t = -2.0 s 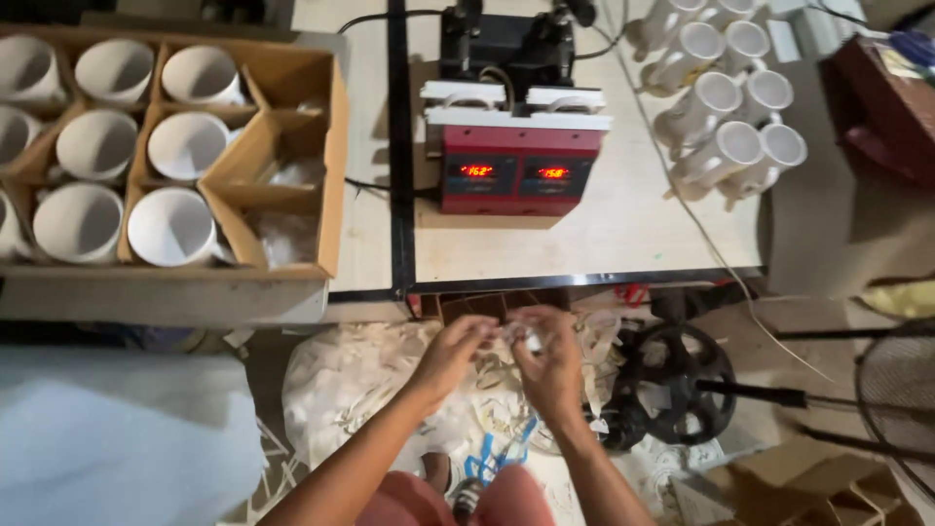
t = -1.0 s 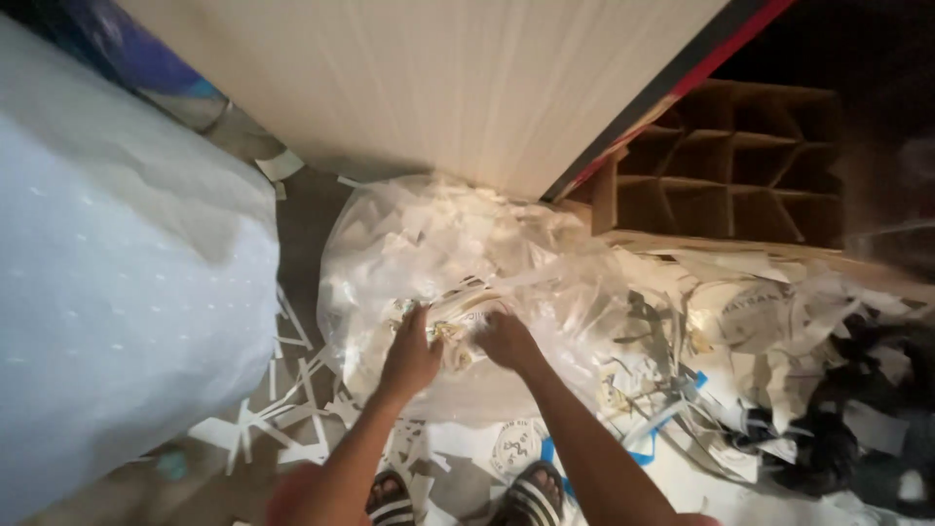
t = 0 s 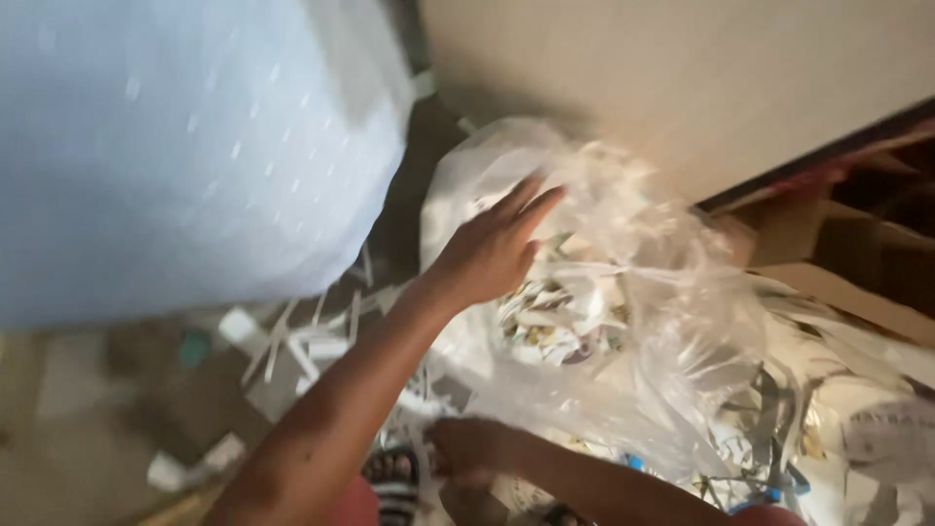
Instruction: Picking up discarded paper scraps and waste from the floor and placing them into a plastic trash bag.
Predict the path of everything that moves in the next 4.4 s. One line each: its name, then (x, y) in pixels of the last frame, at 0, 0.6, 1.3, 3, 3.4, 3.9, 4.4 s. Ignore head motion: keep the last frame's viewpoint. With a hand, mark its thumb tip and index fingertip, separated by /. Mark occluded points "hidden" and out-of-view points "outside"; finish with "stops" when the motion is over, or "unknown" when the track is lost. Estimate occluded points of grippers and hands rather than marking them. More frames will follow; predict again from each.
clear plastic trash bag: (592, 300) (592, 300) (592, 300) (605, 228) (643, 204) (599, 213) (594, 208)
handful of white paper scraps: (416, 409) (355, 430) (381, 398) (566, 193) (650, 170) (611, 211) hidden
left hand: (532, 243)/(557, 184) (318, 321)/(316, 286) (373, 392)/(345, 360) (423, 296)/(409, 226) (496, 237)/(502, 212) (396, 214)/(426, 192) (272, 343)/(222, 312)
right hand: (440, 478)/(430, 444) (380, 461)/(341, 387) (401, 393)/(393, 380) (555, 233)/(527, 200) (627, 199)/(647, 173) (600, 199)/(595, 179) (340, 267)/(347, 239)

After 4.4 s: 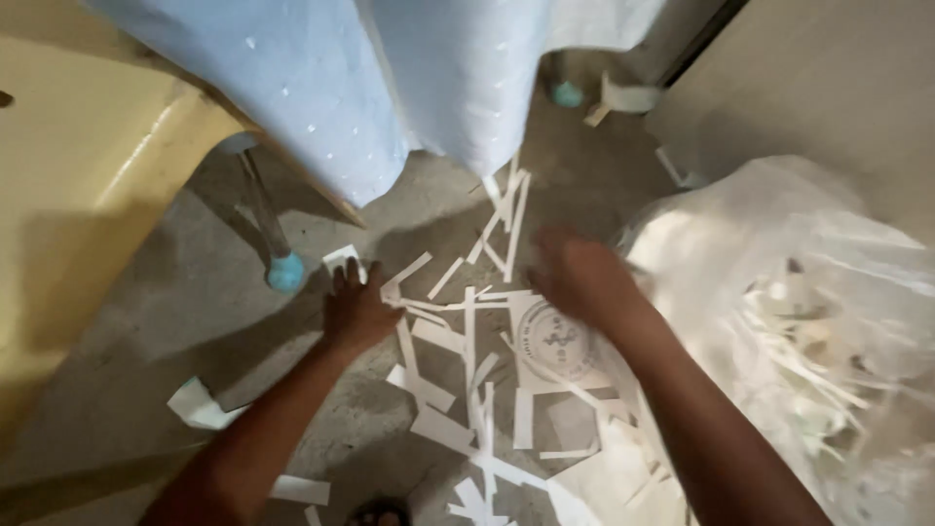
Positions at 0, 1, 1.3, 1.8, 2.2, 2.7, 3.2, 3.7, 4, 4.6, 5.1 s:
bunch of white paper strips: (416, 300) (415, 279) (413, 277) (402, 299) (406, 315) (425, 328) (475, 266) (540, 191) (521, 209) (529, 220) (574, 231)
left hand: (402, 312)/(374, 262) (406, 320)/(394, 285) (407, 321)/(394, 285) (402, 334)/(405, 294) (399, 333)/(401, 325) (437, 336)/(435, 329) (484, 253)/(482, 242) (538, 174)/(549, 172) (516, 185)/(512, 197) (539, 203)/(514, 220) (597, 188)/(594, 203)
right hand: (529, 276)/(545, 251) (473, 234)/(480, 204) (449, 263)/(443, 249) (422, 325)/(406, 306) (424, 347)/(425, 283) (444, 339)/(438, 322) (482, 288)/(483, 247) (521, 292)/(553, 248) (471, 440)/(463, 359) (496, 426)/(484, 411) (557, 237)/(575, 208)

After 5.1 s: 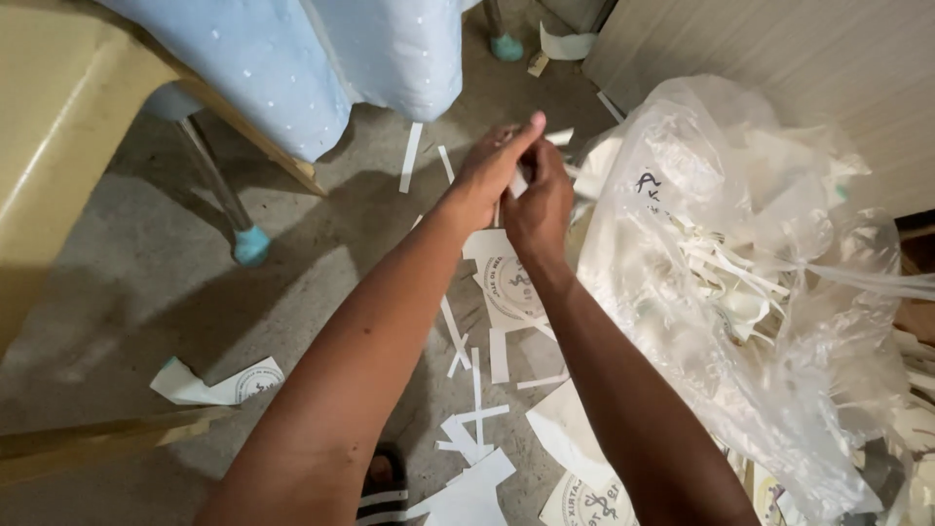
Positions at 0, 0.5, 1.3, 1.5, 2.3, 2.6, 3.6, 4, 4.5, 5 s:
bunch of white paper strips: (523, 168) (621, 132) (737, 315) (715, 313) hidden hidden hidden hidden hidden hidden
left hand: (539, 123)/(540, 142) (607, 33)/(635, 60) (691, 443)/(736, 391) (667, 400)/(691, 392) (782, 525)/(793, 490) outside outside outside outside unknown
right hand: (507, 177)/(521, 146) (581, 200)/(667, 64) (718, 331)/(741, 292) (713, 343)/(744, 293) (882, 491)/(900, 495) outside outside outside unknown

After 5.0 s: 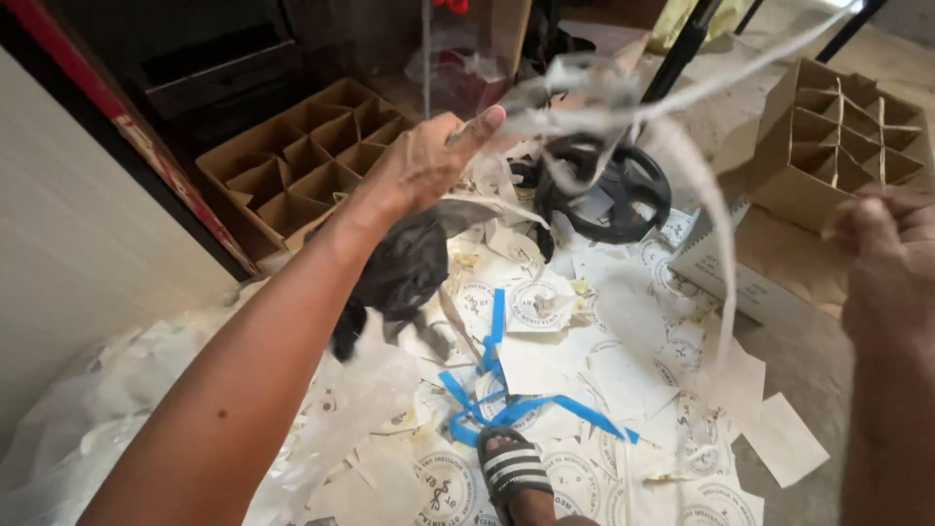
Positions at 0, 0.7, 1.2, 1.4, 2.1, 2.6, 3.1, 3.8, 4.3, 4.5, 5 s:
black plastic bag tangled with gray and white strips: (402, 263) (384, 277) (525, 228) (537, 170) (493, 177) (527, 193) (279, 241) outside (128, 342) (47, 399) outside
left hand: (497, 128)/(460, 162) (347, 97)/(371, 101) (398, 334)/(411, 333) (522, 344)/(466, 293) (515, 249)/(505, 236) (386, 238)/(391, 241) (312, 205)/(319, 188) outside (174, 264)/(194, 255) (179, 282)/(200, 256) (63, 248)/(29, 233)
right hand: (849, 212)/(844, 207) (423, 199)/(420, 168) (566, 28)/(561, 7) outside outside outside (351, 264)/(335, 235) (307, 340)/(325, 228) (278, 252)/(282, 196) (247, 265)/(237, 209) (240, 229)/(251, 126)

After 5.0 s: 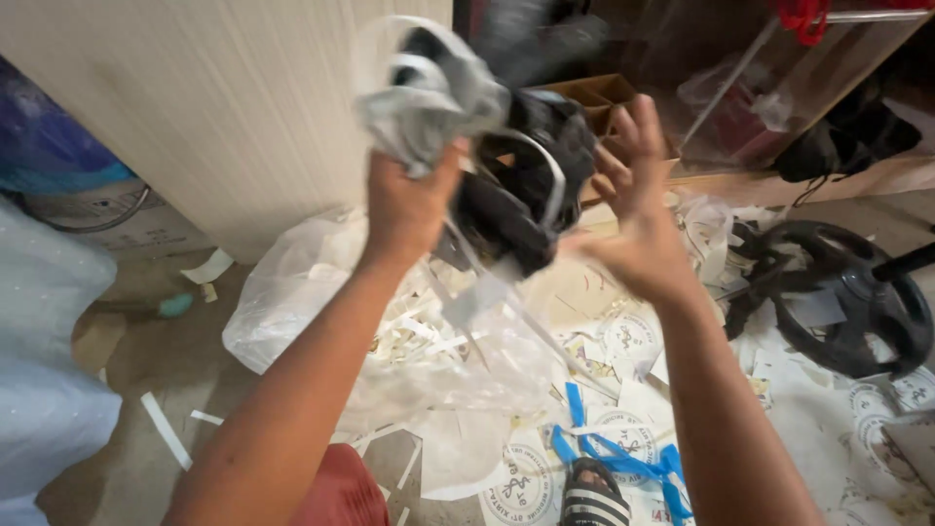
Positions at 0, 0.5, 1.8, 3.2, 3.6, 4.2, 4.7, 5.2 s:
clear plastic trash bag: (402, 329) (402, 329) (388, 315) (378, 325) (378, 284) (360, 333) (357, 314) (357, 314)
black plastic bag tangled with gray and white strips: (497, 161) (491, 211) (386, 300) (406, 292) stops
left hand: (461, 147)/(442, 125) (478, 230)/(482, 181) (300, 276)/(258, 222) (204, 304)/(182, 233) (136, 266)/(112, 194) (176, 322)/(148, 255) (356, 274)/(359, 232) (572, 371)/(579, 347)
right hand: (608, 196)/(641, 112) (476, 261)/(490, 208) (375, 343)/(378, 311) (460, 314)/(466, 253) (520, 140)/(520, 130) (495, 214)/(503, 203) (592, 241)/(594, 229) (802, 325)/(791, 328)

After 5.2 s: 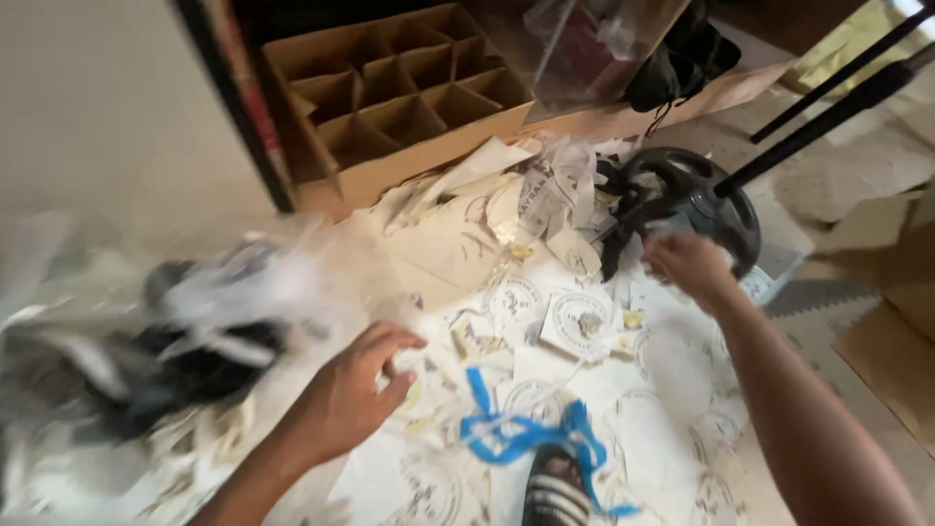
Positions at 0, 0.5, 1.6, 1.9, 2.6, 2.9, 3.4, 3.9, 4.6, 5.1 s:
bunch of printed paper sheets: (548, 190) (548, 190) (492, 215) (471, 213) (429, 238) (428, 242) (432, 243) (479, 185) (489, 180) (464, 189)
left hand: (413, 380)/(420, 348) (481, 235)/(473, 224) (502, 223)/(460, 211) (490, 216)/(470, 201) (418, 232)/(410, 222) (415, 234)/(407, 226) (418, 236)/(411, 229) (461, 168)/(455, 170) (455, 166)/(478, 177) (436, 161)/(454, 169)
right hand: (652, 250)/(646, 253) (543, 215)/(571, 174) (519, 232)/(516, 219) (468, 248)/(467, 222) (495, 177)/(530, 135) (474, 200)/(490, 171) (461, 235)/(459, 236) (518, 172)/(506, 166) (535, 137)/(520, 136) (534, 221)/(533, 160)

